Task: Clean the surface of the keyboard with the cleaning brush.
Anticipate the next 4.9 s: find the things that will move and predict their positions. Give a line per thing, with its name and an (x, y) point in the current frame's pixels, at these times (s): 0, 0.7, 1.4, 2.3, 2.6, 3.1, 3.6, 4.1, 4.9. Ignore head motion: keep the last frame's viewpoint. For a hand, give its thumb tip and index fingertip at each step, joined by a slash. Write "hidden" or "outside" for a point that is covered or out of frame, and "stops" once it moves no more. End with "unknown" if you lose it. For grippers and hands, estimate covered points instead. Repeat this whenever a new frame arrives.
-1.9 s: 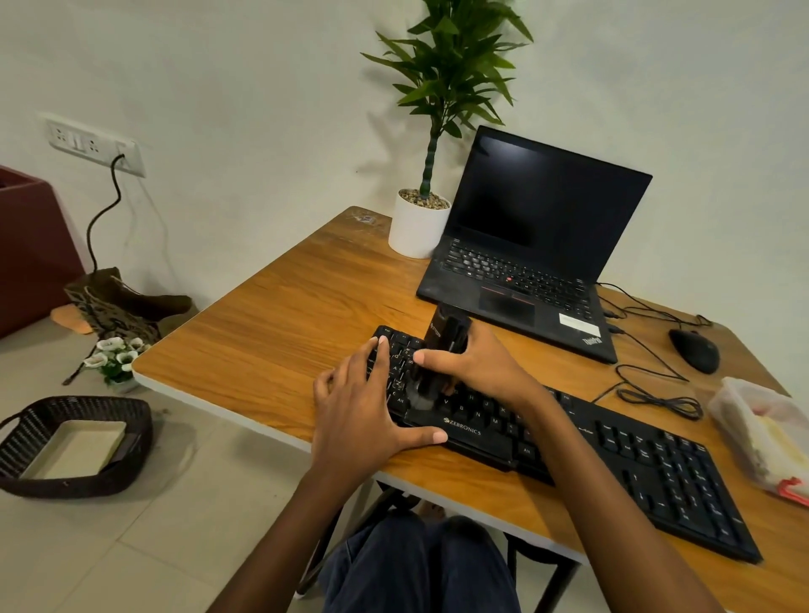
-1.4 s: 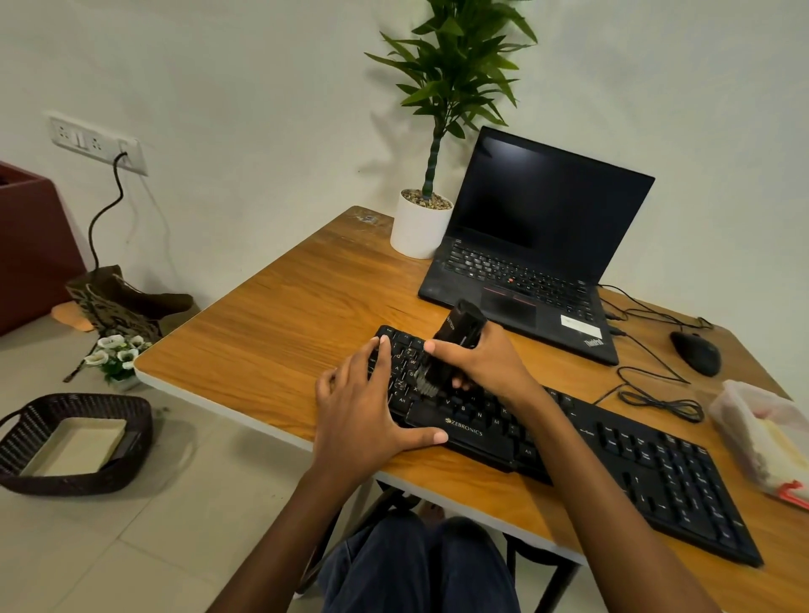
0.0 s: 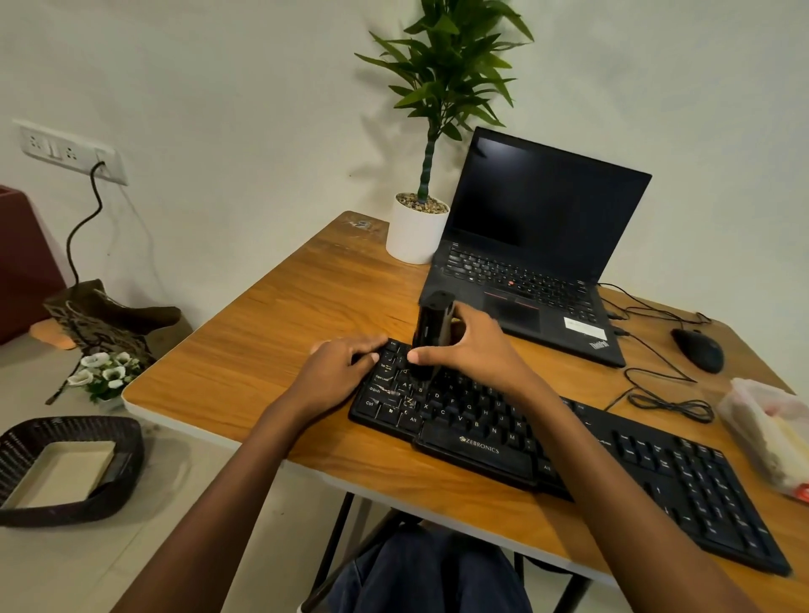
black and grey cleaning brush: (431, 334) (439, 331) (440, 318) (436, 330) (402, 322) (401, 320) (417, 315) (409, 308) (421, 336)
left hand: (375, 351)/(386, 330) (374, 351)/(385, 330) (375, 351)/(385, 330) (374, 352)/(384, 330) (372, 354)/(390, 360) (377, 356)/(377, 316) stops
right hand: (407, 351)/(425, 312) (412, 343)/(433, 308) (421, 309)/(439, 291) (416, 330)/(433, 325) (385, 330)/(403, 323) (384, 329)/(399, 318) (397, 321)/(414, 314) (390, 314)/(405, 312) (400, 343)/(413, 335)

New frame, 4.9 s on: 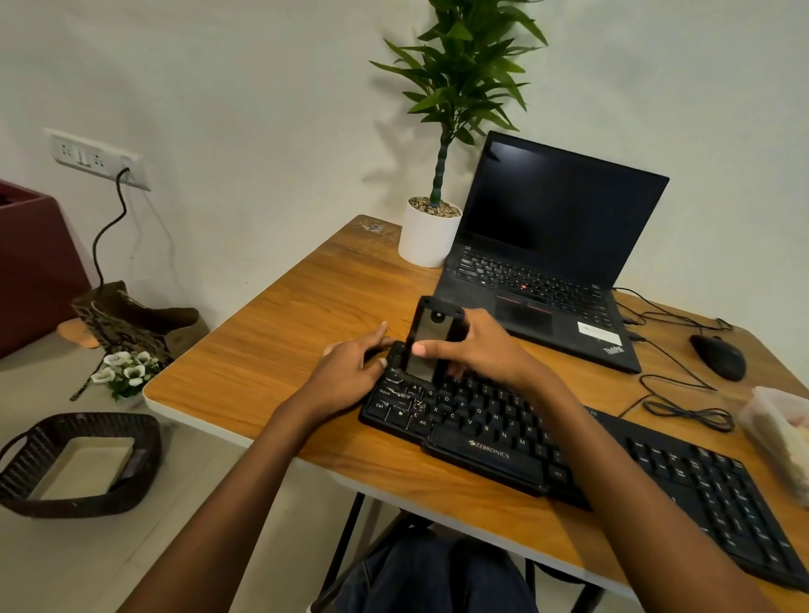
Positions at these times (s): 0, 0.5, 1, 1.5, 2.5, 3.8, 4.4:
black and grey cleaning brush: (432, 339) (428, 336) (420, 332) (415, 335) (450, 344) (447, 347) (440, 354)
left hand: (384, 357)/(385, 318) (387, 356)/(389, 319) (382, 356)/(386, 317) (384, 357)/(392, 325) (384, 354)/(386, 322) (384, 354)/(401, 333) (384, 353)/(398, 336)
right hand: (412, 345)/(425, 338) (408, 343)/(424, 333) (401, 338)/(415, 331) (394, 342)/(412, 332) (432, 350)/(444, 341) (426, 353)/(441, 347) (419, 360)/(432, 351)

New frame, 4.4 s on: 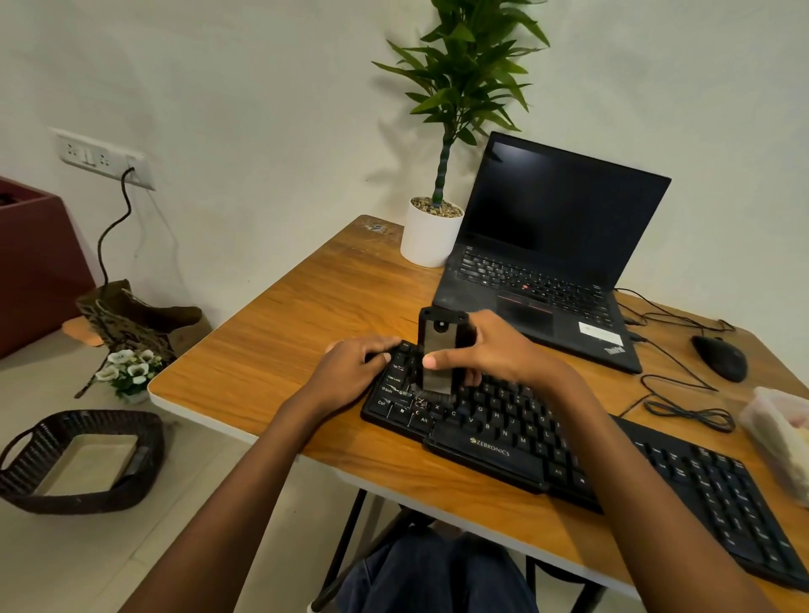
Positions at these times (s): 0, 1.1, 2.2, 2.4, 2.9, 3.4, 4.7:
black and grey cleaning brush: (441, 353) (414, 342) (413, 342) (413, 330) (457, 355) (451, 356) (450, 370)
left hand: (386, 351)/(399, 335) (390, 354)/(406, 349) (389, 353)/(406, 351) (386, 355)/(401, 348) (390, 351)/(405, 334) stops
right hand: (420, 358)/(433, 349) (398, 354)/(409, 344) (394, 350)/(408, 342) (396, 340)/(411, 332) (436, 359)/(448, 351) (429, 357)/(443, 355) (427, 372)/(437, 366)

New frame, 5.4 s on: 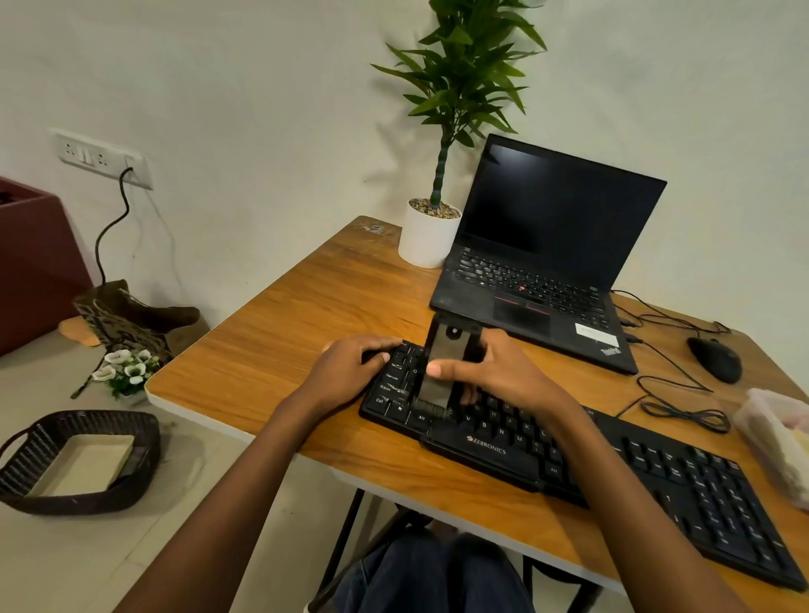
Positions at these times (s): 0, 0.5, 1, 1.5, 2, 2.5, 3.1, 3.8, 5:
black and grey cleaning brush: (447, 363) (440, 357) (430, 349) (424, 342) (404, 346) (411, 354) (412, 343) (412, 348) (420, 327)
left hand: (386, 352)/(401, 334) (386, 352)/(401, 335) (384, 352)/(400, 336) (384, 352)/(397, 344) (385, 353)/(397, 348) (385, 352)/(398, 346) (386, 354)/(401, 348) (386, 354)/(400, 347) (384, 353)/(389, 319)
right hand: (425, 365)/(435, 359) (420, 358)/(429, 354) (407, 349)/(423, 343) (403, 348)/(419, 340) (385, 355)/(400, 344) (391, 354)/(401, 347) (389, 350)/(405, 342) (392, 355)/(403, 344) (403, 329)/(416, 324)

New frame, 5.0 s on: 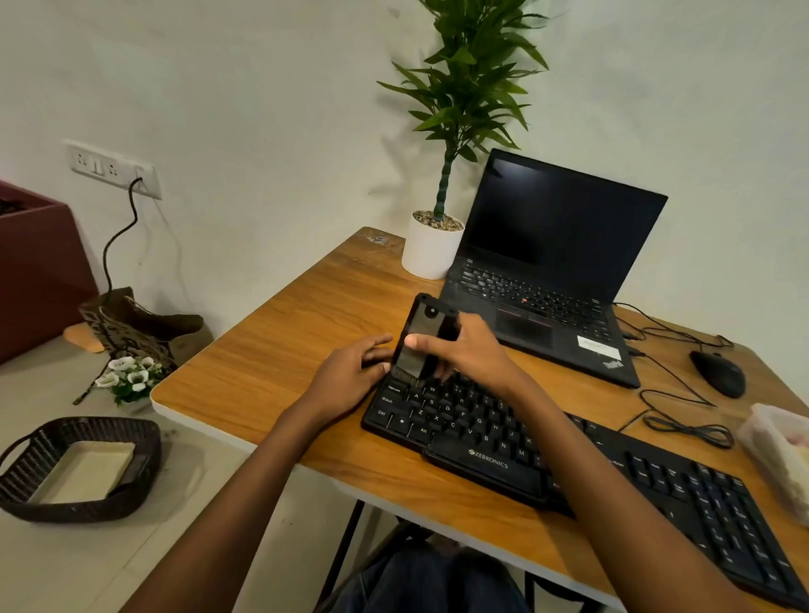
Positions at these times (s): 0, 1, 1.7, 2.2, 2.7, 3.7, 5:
black and grey cleaning brush: (422, 339) (401, 346) (423, 321) (464, 335) (485, 354) (484, 380) (603, 454)
left hand: (386, 364)/(391, 330) (382, 361)/(396, 350) (385, 354)/(392, 330) (396, 348)/(409, 343) (400, 352)/(410, 343) (400, 351)/(411, 348) (525, 387)/(544, 398)
right hand: (406, 340)/(418, 336) (386, 361)/(392, 345) (406, 329)/(419, 321) (449, 341)/(460, 334) (472, 361)/(480, 352) (463, 384)/(477, 375) (589, 466)/(584, 440)

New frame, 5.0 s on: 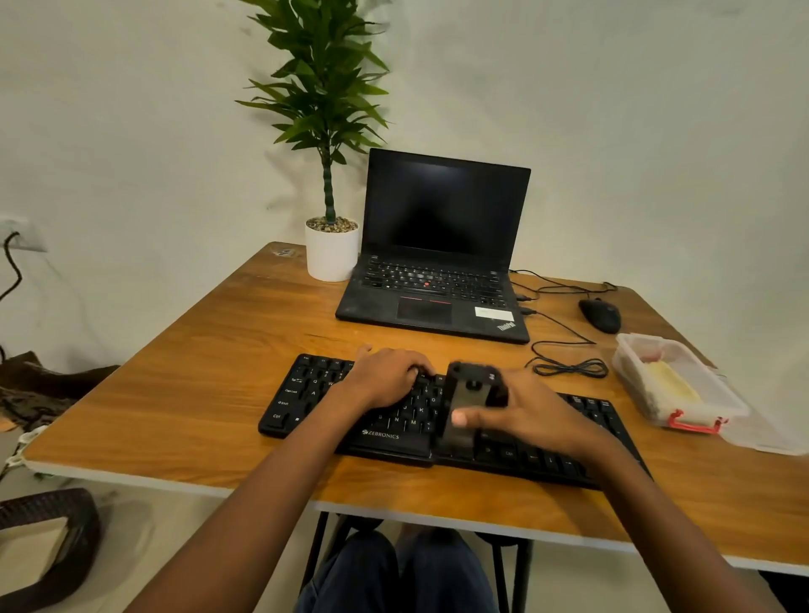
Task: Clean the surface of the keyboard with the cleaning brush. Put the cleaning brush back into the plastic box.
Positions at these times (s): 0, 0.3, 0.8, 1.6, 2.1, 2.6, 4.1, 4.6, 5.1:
black and grey cleaning brush: (465, 404) (477, 384) (507, 380) (563, 409) (609, 462) (647, 436) (397, 448) (342, 470) (366, 463)
left hand: (415, 363)/(437, 368) (416, 361)/(438, 368) (450, 367)/(469, 372) (482, 386)/(477, 368) (519, 467)/(517, 366) (541, 472)/(544, 371) (412, 481)/(416, 408) (351, 493)/(372, 435) (415, 456)/(436, 409)
right hand: (452, 418)/(453, 396) (457, 400)/(465, 383) (487, 391)/(495, 374) (548, 419)/(545, 395) (593, 479)/(585, 435) (623, 455)/(615, 421) (463, 468)/(465, 446) (447, 454)/(446, 436) (531, 429)/(528, 427)

